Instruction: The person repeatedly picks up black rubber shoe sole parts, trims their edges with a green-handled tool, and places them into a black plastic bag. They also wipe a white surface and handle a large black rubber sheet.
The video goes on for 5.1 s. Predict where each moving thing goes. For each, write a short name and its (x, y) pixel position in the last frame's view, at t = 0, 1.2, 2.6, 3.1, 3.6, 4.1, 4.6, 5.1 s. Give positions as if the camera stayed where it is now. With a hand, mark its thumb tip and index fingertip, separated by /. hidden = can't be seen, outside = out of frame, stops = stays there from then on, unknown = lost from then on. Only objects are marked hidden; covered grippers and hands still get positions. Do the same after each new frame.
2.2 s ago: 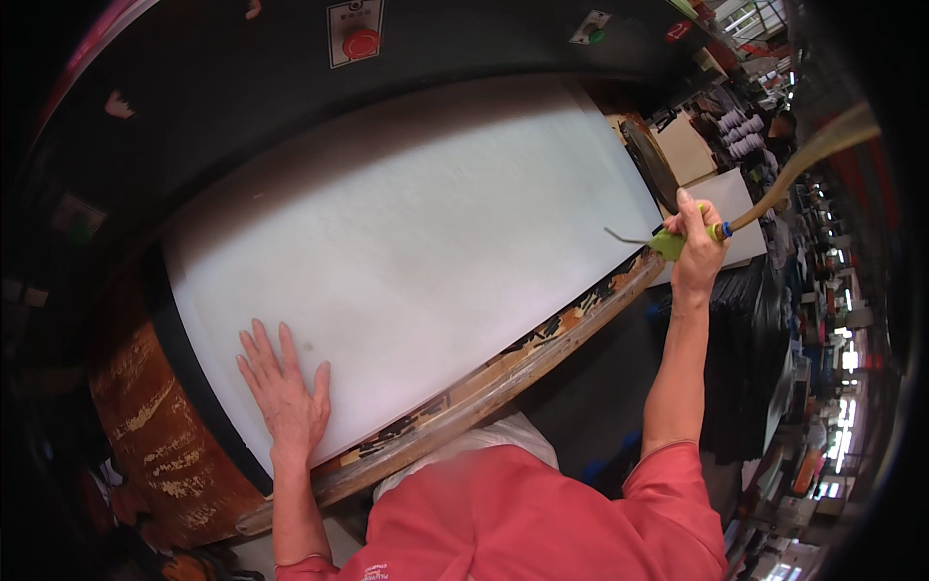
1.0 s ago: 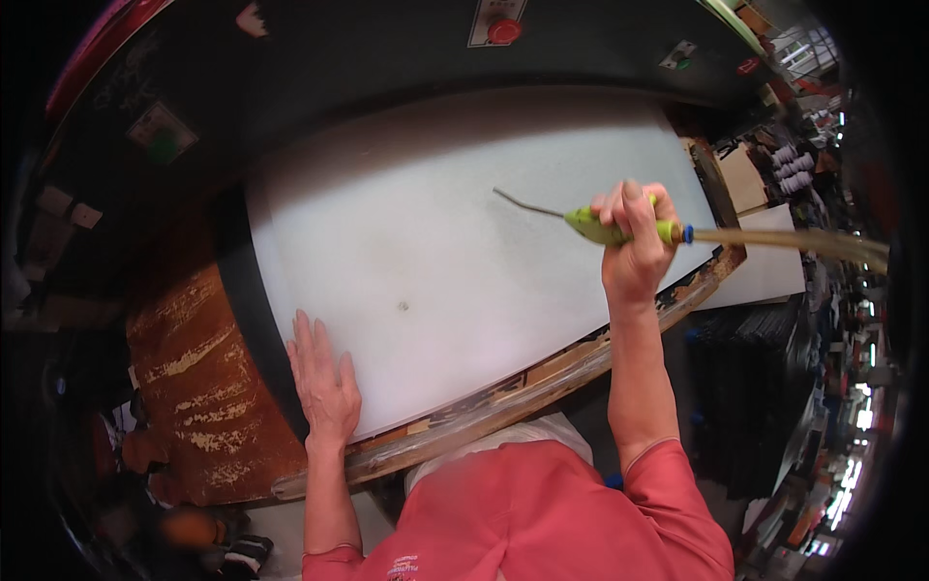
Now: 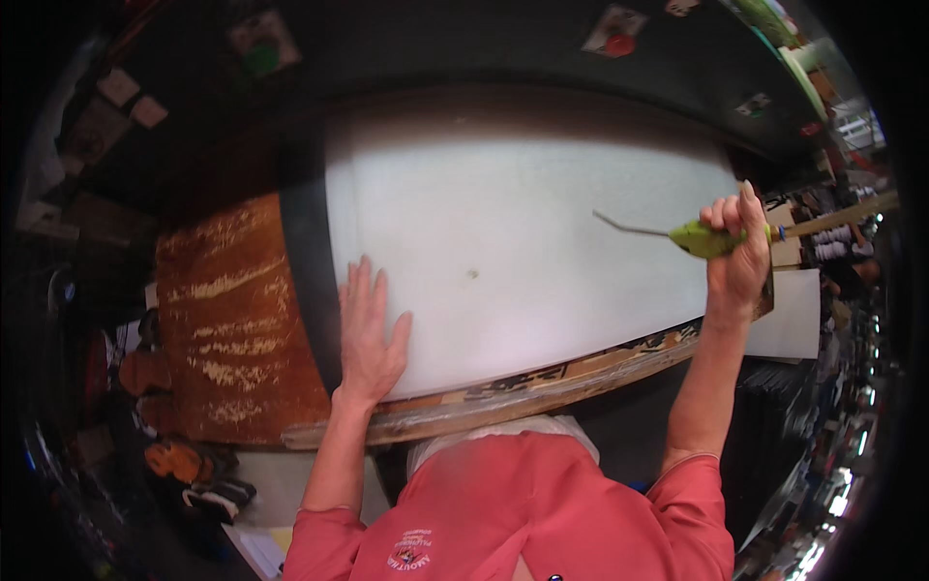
green air blow gun: (705, 238) hidden outside outside hidden hidden hidden hidden
left hand: (404, 320)/(385, 276) (430, 332)/(412, 300) (409, 334)/(411, 312) (420, 308)/(420, 277) (620, 383)/(618, 380) (607, 357)/(598, 357) (724, 418)/(718, 416) (741, 446)/(738, 443)

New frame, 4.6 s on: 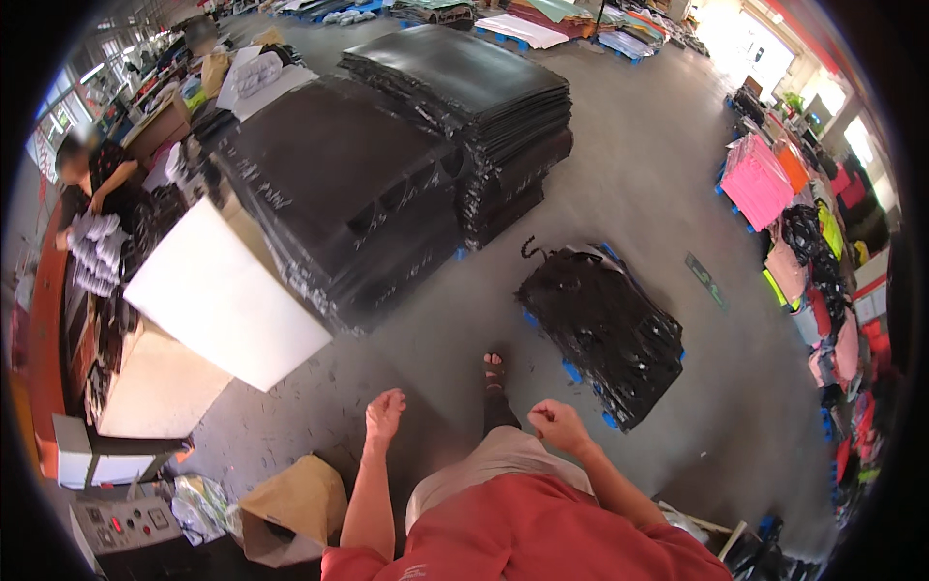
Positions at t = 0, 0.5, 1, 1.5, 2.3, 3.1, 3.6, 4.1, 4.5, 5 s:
large black rubber sheet: (457, 65) (457, 65) (457, 65) (485, 80) (474, 61) (425, 33) (410, 127) (404, 180) (414, 279) (523, 472)
left hand: (397, 399)/(400, 398) (414, 304)/(413, 305) (467, 103)/(467, 94) (470, 112)/(469, 98) (474, 115)/(470, 101) (416, 58)/(415, 63) (407, 167)/(395, 174) (420, 203)/(408, 210) (486, 322)/(460, 329) (585, 559)/(562, 563)
right hand: (531, 417)/(531, 417) (497, 226)/(498, 231) (558, 114)/(560, 117) (539, 89)/(554, 90) (542, 82)/(556, 83) (473, 89)/(490, 81) (395, 83)/(399, 80) (403, 156)/(403, 140) (436, 202)/(438, 201) (364, 395)/(375, 393)

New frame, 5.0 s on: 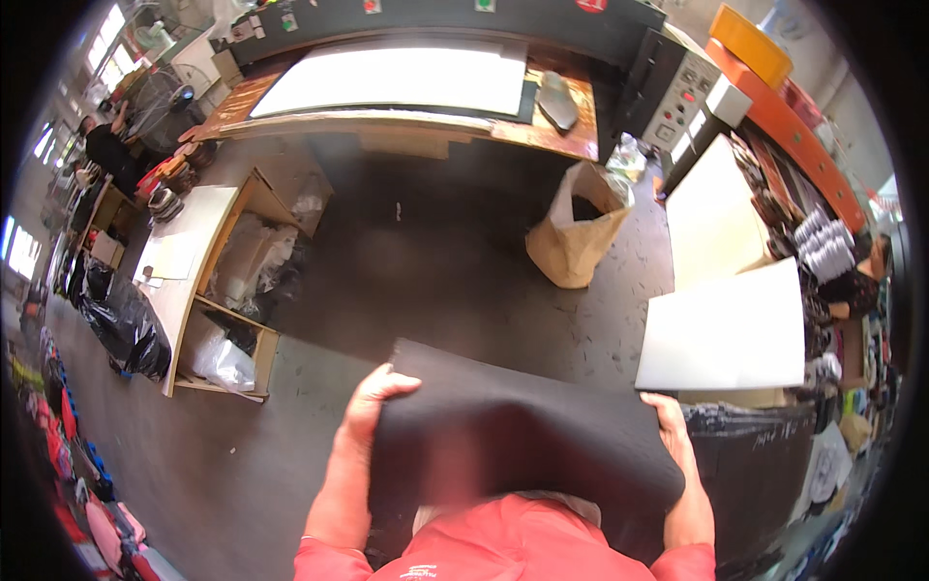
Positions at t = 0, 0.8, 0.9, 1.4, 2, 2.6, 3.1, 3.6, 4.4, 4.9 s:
large black rubber sheet: (523, 436) (421, 144) (422, 149) (393, 94) (408, 82) stops
sole-shaped metal cutting die: (556, 102) (556, 102) (556, 102) (556, 102) (556, 102) (556, 102) (556, 102) (568, 111) (535, 81) (421, 68)
left hand: (411, 380)/(422, 361) (314, 206)/(318, 192) (318, 200)/(323, 187) (320, 101)/(324, 96) (359, 86)/(352, 75) (407, 86)/(404, 70) (441, 63)/(463, 68) (397, 56)/(411, 58) (396, 93)/(400, 79) (354, 95)/(351, 77)
right hand: (643, 394)/(633, 399) (537, 151)/(541, 145) (531, 163)/(531, 159) (495, 79)/(511, 84) (486, 80)/(498, 76) (477, 80)/(483, 74) (495, 65)/(496, 69) (559, 117)/(587, 112) (527, 87)/(551, 87) (408, 92)/(426, 68)

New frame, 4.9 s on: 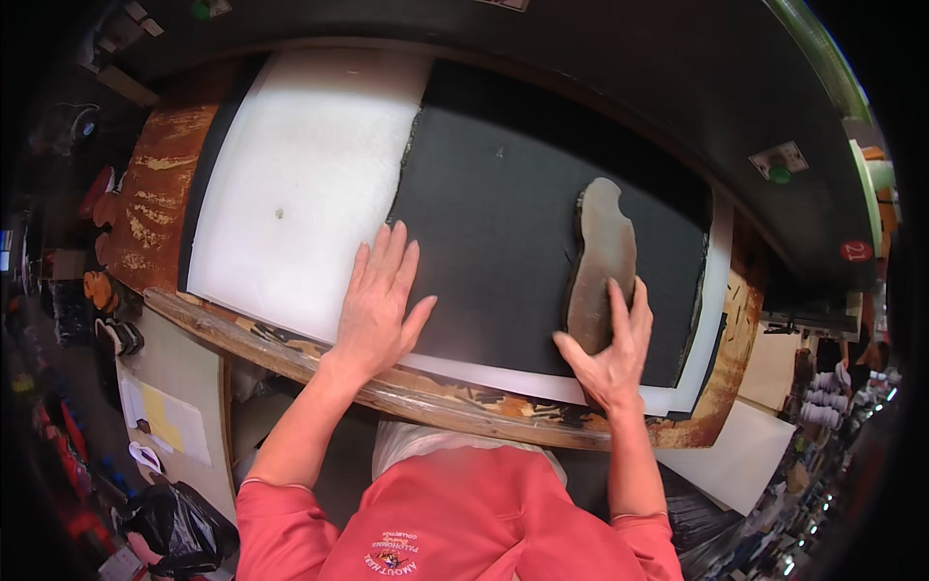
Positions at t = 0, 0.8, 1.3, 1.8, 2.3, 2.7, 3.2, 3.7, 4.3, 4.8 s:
large black rubber sheet: (552, 225) (552, 225) (552, 225) (552, 225) (543, 254) (534, 255) (526, 249) (513, 244) (511, 250) (513, 271)
sole-shaped metal cutting die: (601, 272) (470, 217) (458, 222) (452, 226) (443, 232) (417, 243) hidden hidden (410, 264) (409, 279)
white cutting board: (356, 196) (356, 196) (356, 196) (356, 196) (329, 228) (295, 256) (295, 274) (284, 264) (279, 272) (287, 278)
wooden sliding press table: (443, 407) (443, 407) (443, 407) (423, 394) (439, 391) (460, 406) (428, 449) (428, 449) (428, 449) (432, 441)
left hand: (433, 298)/(420, 239) (397, 281)/(387, 218) (392, 279)/(390, 222) (382, 276)/(381, 225) (423, 381)/(424, 377) (413, 353)/(402, 359) (384, 302)/(374, 301) (360, 277)/(352, 275) (346, 291)/(341, 307) (424, 352)/(414, 362)
right hand: (565, 338)/(614, 280) (448, 300)/(488, 220) (481, 265)/(510, 214) (524, 388)/(528, 386) (525, 392)/(529, 400) (518, 375)/(524, 377) (675, 318)/(693, 318) (671, 302)/(683, 297) (655, 317)/(663, 327) (682, 346)/(678, 344)

